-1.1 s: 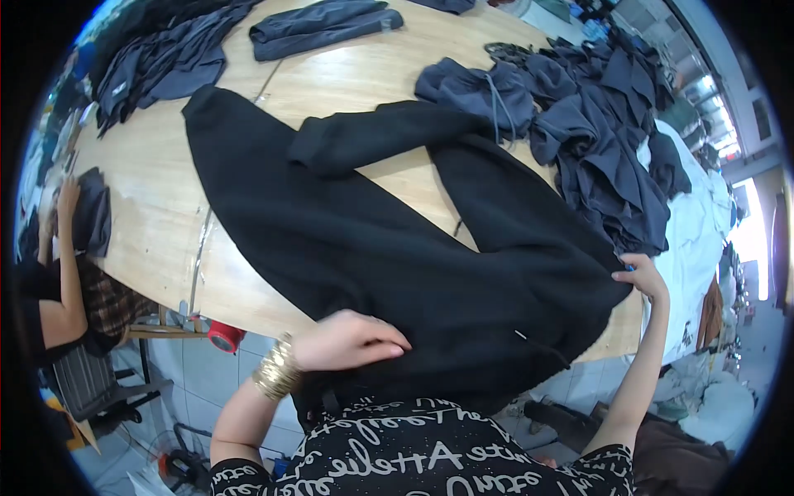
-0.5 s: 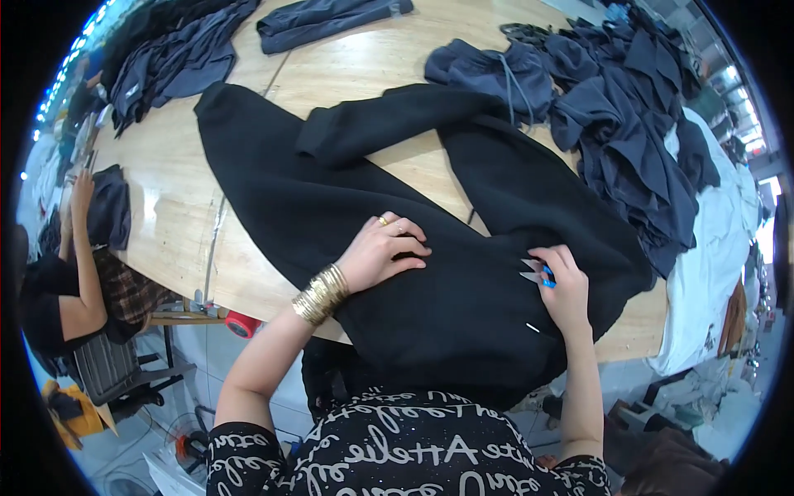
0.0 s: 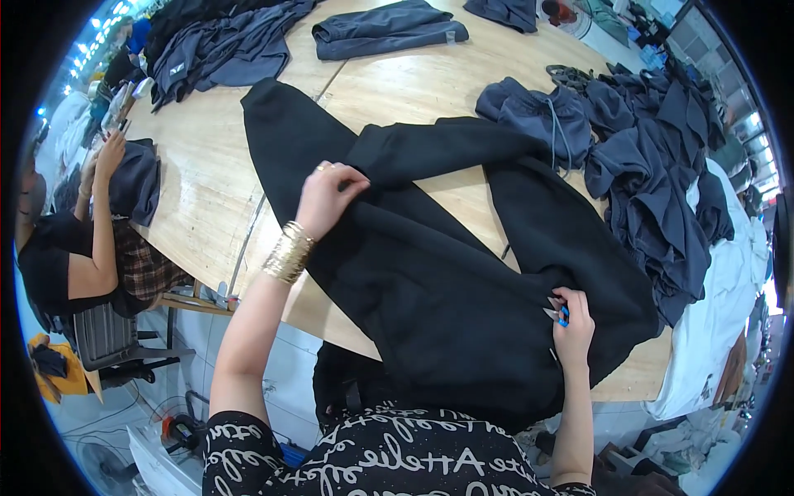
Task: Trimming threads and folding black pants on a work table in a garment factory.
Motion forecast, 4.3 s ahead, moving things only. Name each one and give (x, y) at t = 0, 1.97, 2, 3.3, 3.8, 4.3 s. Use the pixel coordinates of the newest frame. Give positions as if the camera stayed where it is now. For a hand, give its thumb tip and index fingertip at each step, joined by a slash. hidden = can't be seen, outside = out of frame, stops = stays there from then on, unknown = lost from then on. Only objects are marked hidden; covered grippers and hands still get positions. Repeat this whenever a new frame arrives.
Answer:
black sweatpants: (484, 285) (502, 287) (504, 288) (488, 297) (523, 303) (414, 243)
blue thread snips: (560, 314) (634, 283) (637, 284) (625, 355) stops
left hand: (362, 185)/(359, 181) (371, 117)/(367, 100) (360, 96)/(355, 85) (378, 138)/(386, 110) (610, 194)/(598, 171) (324, 94)/(332, 84)
right hand: (561, 311)/(559, 292) (627, 288)/(637, 274) (625, 294)/(634, 280) (625, 322)/(626, 315) (632, 284)/(671, 235) (525, 335)/(550, 294)

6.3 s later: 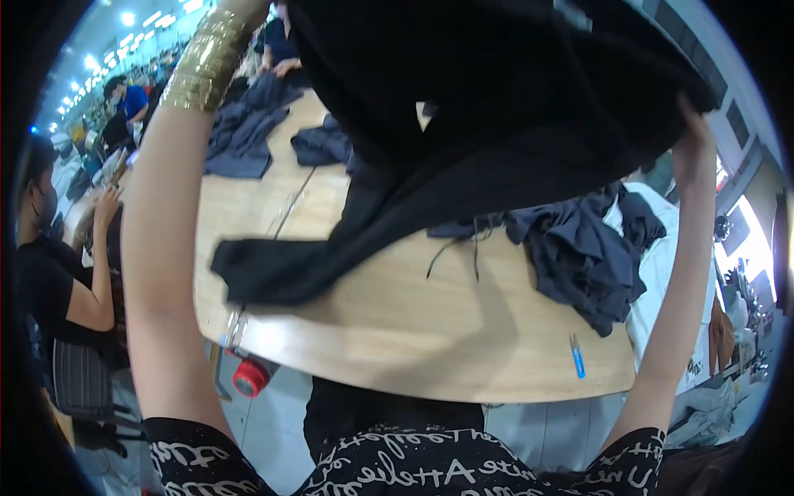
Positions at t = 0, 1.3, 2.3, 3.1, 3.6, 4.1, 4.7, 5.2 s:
black sweatpants: (465, 124) (445, 255) (417, 272) (422, 224) (488, 222) (445, 252) (505, 147) (488, 162)
left hand: outside (312, 132)/(321, 139) (340, 347)/(360, 321) (249, 98)/(257, 70) (452, 65)/(475, 18) (439, 133)/(443, 106) outside unknown
right hand: (680, 96)/(668, 82) (571, 133)/(569, 144) (511, 343)/(509, 310) (618, 149)/(618, 142) (632, 63)/(607, 28) (508, 71)/(489, 56) unknown

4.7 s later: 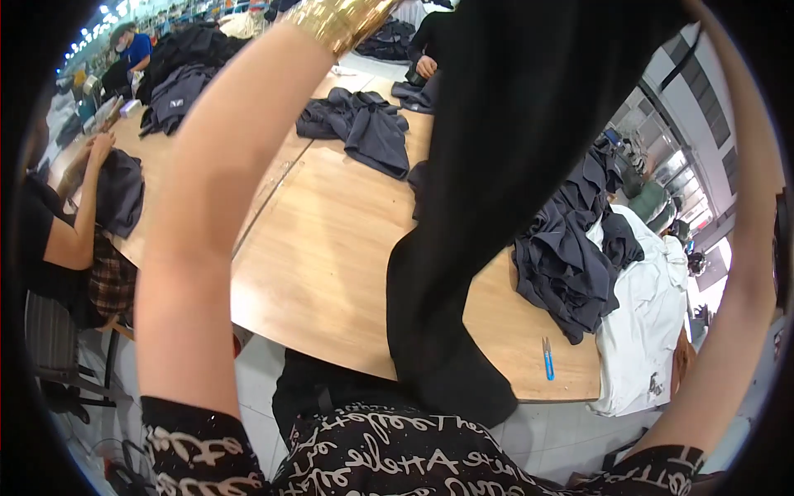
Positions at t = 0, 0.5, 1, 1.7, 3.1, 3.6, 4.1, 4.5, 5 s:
black sweatpants: (509, 149) (491, 160) (475, 170) (445, 52) (414, 257) (363, 302) (345, 308) (423, 277) (415, 311)

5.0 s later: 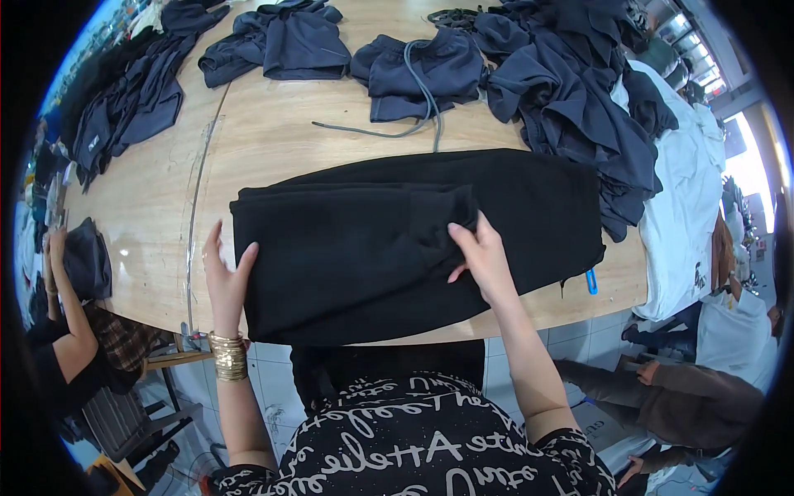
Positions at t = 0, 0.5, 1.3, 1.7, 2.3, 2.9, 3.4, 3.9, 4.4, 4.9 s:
black sweatpants: (409, 248) (405, 247) (425, 247) (444, 239) (447, 237) (456, 234) (479, 233) (482, 225) (482, 225) (517, 227)
blue thread snips: (591, 280) (591, 280) (591, 280) (591, 280) (591, 280) (591, 280) (621, 271) (602, 208) (594, 204) (630, 244)
left hand: (250, 245)/(225, 218) (336, 275)/(323, 227) (336, 278)/(326, 230) (446, 260)/(452, 221) (439, 263)/(448, 223) (449, 248)/(459, 214) (570, 185)/(572, 179) (570, 178)/(564, 175) (572, 179)/(564, 177) (576, 235)/(571, 234)
right hand: (455, 230)/(456, 209) (441, 230)/(445, 218) (573, 281)/(564, 282) (580, 197)/(584, 179) (576, 190)/(579, 184) (631, 248)/(631, 245) (611, 282)/(611, 281) (582, 214)/(587, 225) (575, 208)/(581, 224) (616, 243)/(616, 249)

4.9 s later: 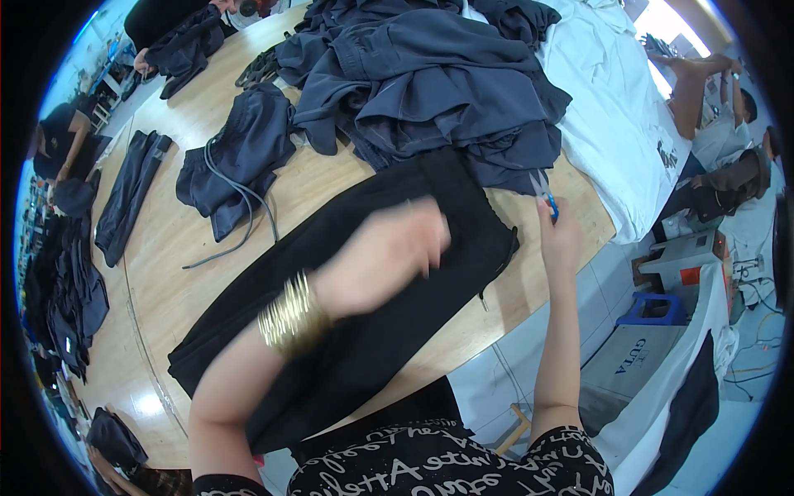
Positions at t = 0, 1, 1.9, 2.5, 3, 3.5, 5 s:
black sweatpants: (354, 298) (345, 313) (287, 351) (311, 359) (321, 341) (286, 366) (265, 367)
blue thread snips: (546, 198) (544, 234) stops
left hand: (439, 257)/(435, 256) (415, 320)/(423, 303) (387, 312)/(369, 309) (374, 318)/(375, 313) (386, 343)/(385, 341) (372, 319)/(383, 286) (348, 428)/(357, 404)
right hand: (533, 199)/(541, 201) (496, 184)/(499, 189) (411, 343)/(419, 266) (458, 321)/(453, 299) (412, 267)/(404, 259) (397, 319)/(413, 204) (236, 353)/(197, 310)

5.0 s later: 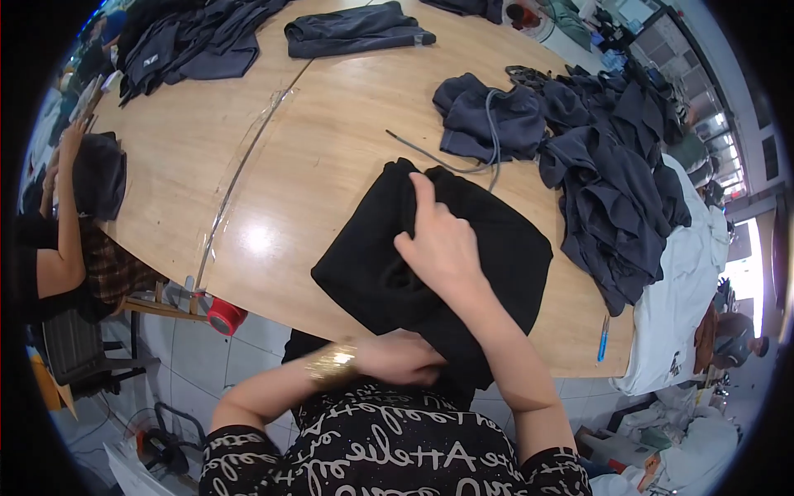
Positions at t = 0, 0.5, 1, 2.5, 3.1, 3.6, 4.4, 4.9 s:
black sweatpants: (434, 267) (444, 268) (461, 265) (453, 268) (426, 258) (418, 259) (422, 258) (434, 256)
left hand: (428, 365)/(443, 352) (362, 256)/(360, 247) (393, 296)/(383, 267) (386, 291)/(338, 245) (343, 238)/(315, 204) (347, 236)/(334, 199) (314, 228)/(325, 228) (343, 217)/(354, 215)
right hand: (409, 235)/(418, 175) (391, 253)/(403, 204) (397, 306)/(423, 236) (519, 234)/(515, 228) (502, 242)/(524, 227) (467, 227)/(470, 197) (530, 188)/(539, 173) (356, 283)/(391, 213)

